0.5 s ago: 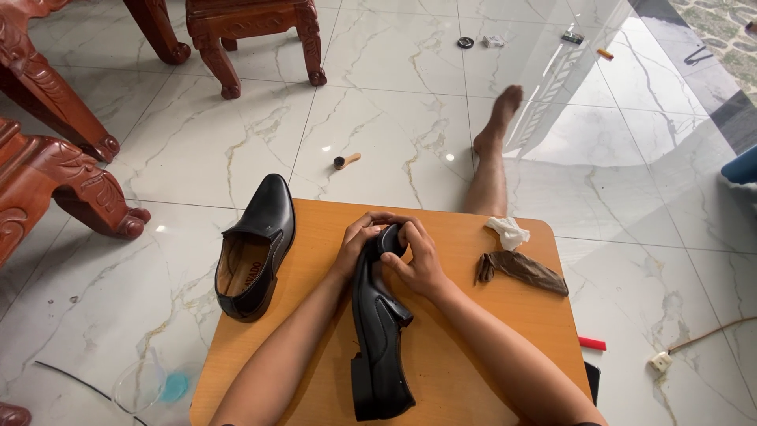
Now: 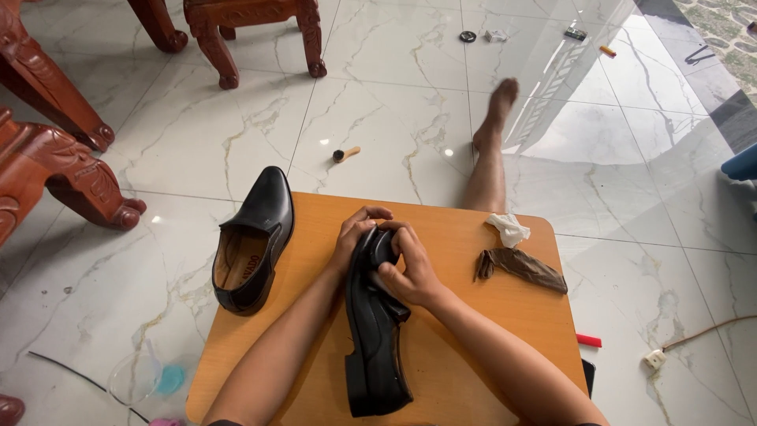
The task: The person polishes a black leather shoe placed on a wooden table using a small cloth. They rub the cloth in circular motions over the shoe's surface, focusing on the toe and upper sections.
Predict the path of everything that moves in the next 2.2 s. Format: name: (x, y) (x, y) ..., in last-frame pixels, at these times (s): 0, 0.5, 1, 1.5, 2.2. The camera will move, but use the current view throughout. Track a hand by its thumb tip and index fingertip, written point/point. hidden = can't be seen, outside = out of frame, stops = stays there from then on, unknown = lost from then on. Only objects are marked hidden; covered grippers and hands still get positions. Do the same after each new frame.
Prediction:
right hand: (378, 266)/(396, 257) (370, 277)/(394, 261) (378, 257)/(402, 246) (380, 261)/(400, 251) (354, 302)/(387, 272)

